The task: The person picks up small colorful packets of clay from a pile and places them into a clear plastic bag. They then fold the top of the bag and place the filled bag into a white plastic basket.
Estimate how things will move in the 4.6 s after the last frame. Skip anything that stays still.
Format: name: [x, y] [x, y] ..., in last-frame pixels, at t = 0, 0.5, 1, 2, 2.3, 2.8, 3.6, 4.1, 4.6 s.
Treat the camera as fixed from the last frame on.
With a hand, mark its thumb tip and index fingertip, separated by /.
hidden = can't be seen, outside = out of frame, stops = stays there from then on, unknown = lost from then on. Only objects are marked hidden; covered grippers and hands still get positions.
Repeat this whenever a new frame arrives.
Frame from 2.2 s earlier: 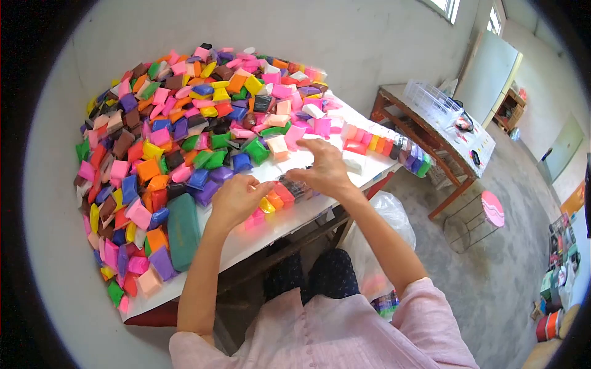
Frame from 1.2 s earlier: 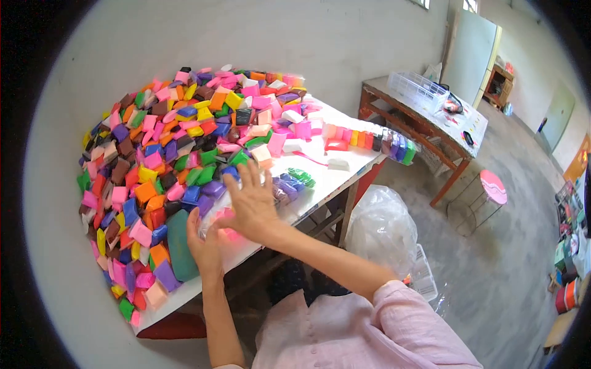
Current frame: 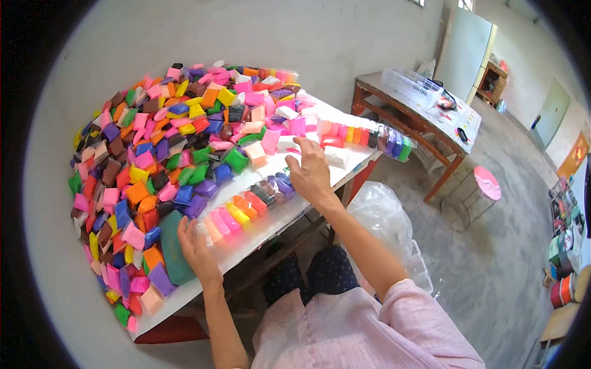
clear plastic bag filled with colorful clay packets: [254, 201] [261, 197] [243, 200] [426, 314] [405, 313] [422, 280] [399, 275] hidden hidden
left hand: [200, 228]/[185, 217] [202, 229]/[185, 216] [195, 235]/[184, 216] [337, 285]/[344, 276] [311, 295]/[315, 288] [300, 302]/[304, 298] [309, 305]/[311, 298] [285, 303]/[287, 291] [206, 280]/[201, 264]
right hand: [291, 159]/[300, 140] [214, 216]/[221, 177] [259, 186]/[260, 170] [422, 314]/[430, 310] [405, 312]/[412, 312] [425, 273]/[430, 271] [391, 323]/[392, 322] [341, 249]/[339, 239] [228, 219]/[227, 214]

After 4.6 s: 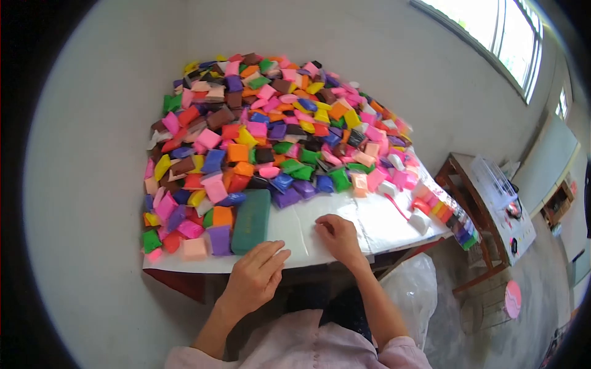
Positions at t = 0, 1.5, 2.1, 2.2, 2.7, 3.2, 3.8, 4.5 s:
peach clay packet: [194, 248] [194, 248] [187, 249] [191, 238] [267, 158] stops
left hand: [279, 267]/[286, 253] [378, 313]/[383, 300] [372, 344]/[373, 326] [364, 345]/[366, 329] [340, 275]/[360, 260] [248, 82]/[256, 81] [249, 85]/[253, 86] [283, 106]/[283, 115]
right hand: [317, 225]/[318, 221] [319, 227]/[315, 223] [197, 255]/[187, 238] [199, 247]/[191, 228] [263, 166]/[273, 154] [358, 130]/[359, 128] [359, 129]/[360, 131] [363, 138]/[366, 135]

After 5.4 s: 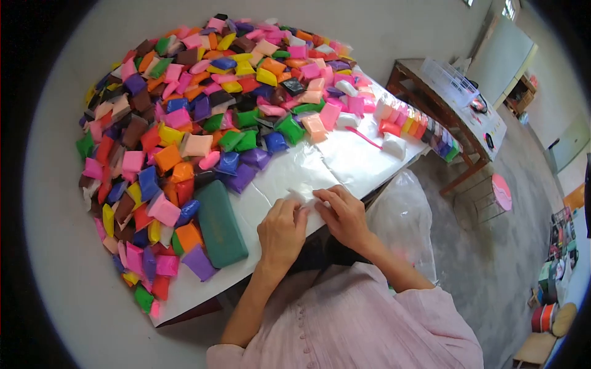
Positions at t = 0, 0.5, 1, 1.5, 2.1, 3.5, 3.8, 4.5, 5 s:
peach clay packet: [197, 145] [197, 145] [197, 145] [197, 145] [197, 145] [197, 145] [197, 145] [197, 145] [229, 145]
white clay packet: [301, 198] [306, 197] [300, 202] [308, 200] [297, 196] [234, 208] stops
left hand: [306, 210]/[298, 208] [305, 214]/[300, 216] [296, 217]/[294, 218] [293, 218]/[292, 214] [290, 226]/[292, 217] [251, 248]/[234, 236] [253, 249]/[238, 235] [273, 229]/[267, 214] [272, 227]/[268, 216]
right hand: [321, 204]/[318, 193] [324, 214]/[317, 198] [308, 227]/[294, 197] [320, 217]/[307, 180] [313, 210]/[317, 204] [248, 215]/[234, 194] [251, 220]/[236, 189] [243, 173]/[232, 155] [233, 144]/[241, 141]

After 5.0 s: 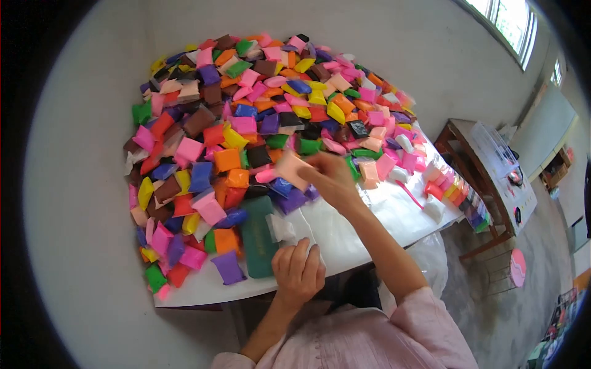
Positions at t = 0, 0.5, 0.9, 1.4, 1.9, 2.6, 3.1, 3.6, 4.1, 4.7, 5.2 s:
peach clay packet: [294, 170] [340, 233] [342, 232] [348, 242] [341, 257] [321, 242] [290, 221] stops
left hand: [313, 257]/[313, 247] [338, 250]/[332, 251] [336, 252]/[333, 252] [336, 261]/[333, 257] [309, 259]/[306, 245] [269, 256]/[267, 249] [261, 258]/[260, 250] [274, 269]/[275, 259] [338, 249]/[341, 244] stops
right hand: [299, 171]/[305, 170] [353, 247]/[357, 239] [354, 247]/[358, 243] [362, 242]/[351, 235] [348, 265]/[336, 258] [324, 259]/[318, 235] [295, 238]/[292, 211] [311, 239]/[308, 209] [355, 214]/[357, 204] [369, 187]/[379, 181] [362, 177]/[366, 166]

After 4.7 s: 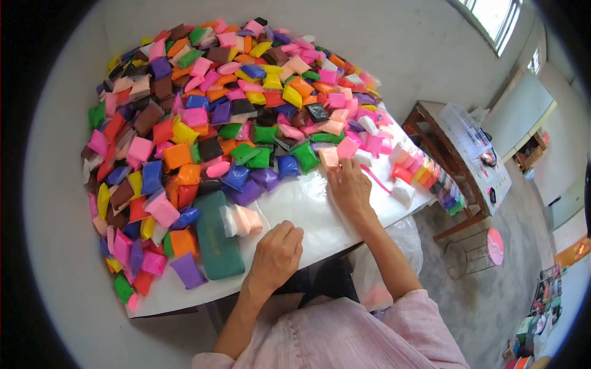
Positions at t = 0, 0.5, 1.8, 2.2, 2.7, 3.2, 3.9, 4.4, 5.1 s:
light pink clay packet: hidden hidden [305, 221] [309, 229] [304, 230] [308, 229] [305, 229] [294, 223] [256, 210]
left hand: [299, 240]/[300, 237] [301, 241]/[300, 238] [296, 238]/[292, 237] [296, 249]/[296, 246] [297, 248]/[295, 244] [295, 249]/[295, 243] [293, 254]/[296, 249] [297, 253]/[296, 247] [289, 245]/[286, 245]
right hand: [330, 174]/[341, 166] [321, 163]/[325, 151] [316, 235]/[321, 228] [323, 247]/[324, 236] [314, 247]/[302, 222] [316, 251]/[322, 242] [315, 230]/[329, 221] [293, 236]/[309, 206] [273, 222]/[260, 195]

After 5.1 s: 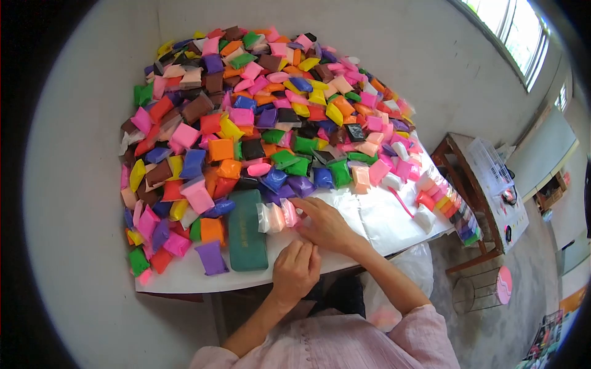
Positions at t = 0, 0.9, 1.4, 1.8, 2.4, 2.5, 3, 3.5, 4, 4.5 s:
hot pink clay packet: hidden hidden hidden [329, 196] [333, 233] [332, 233] [335, 233] [334, 235] [332, 236] [342, 240]
left hand: [315, 250]/[312, 249] [319, 252]/[316, 254] [319, 252]/[315, 249] [325, 251]/[317, 244] [332, 253]/[323, 245] [332, 251]/[324, 247] [331, 254]/[327, 251] [328, 255]/[325, 256] stops
right hand: [303, 227]/[294, 200] [301, 109]/[298, 103] [280, 113]/[280, 103] [334, 206]/[339, 198] [342, 251]/[350, 238] [341, 249]/[349, 242] [345, 250]/[351, 245] [349, 253]/[352, 253] [339, 260]/[337, 233] [353, 245]/[358, 222]

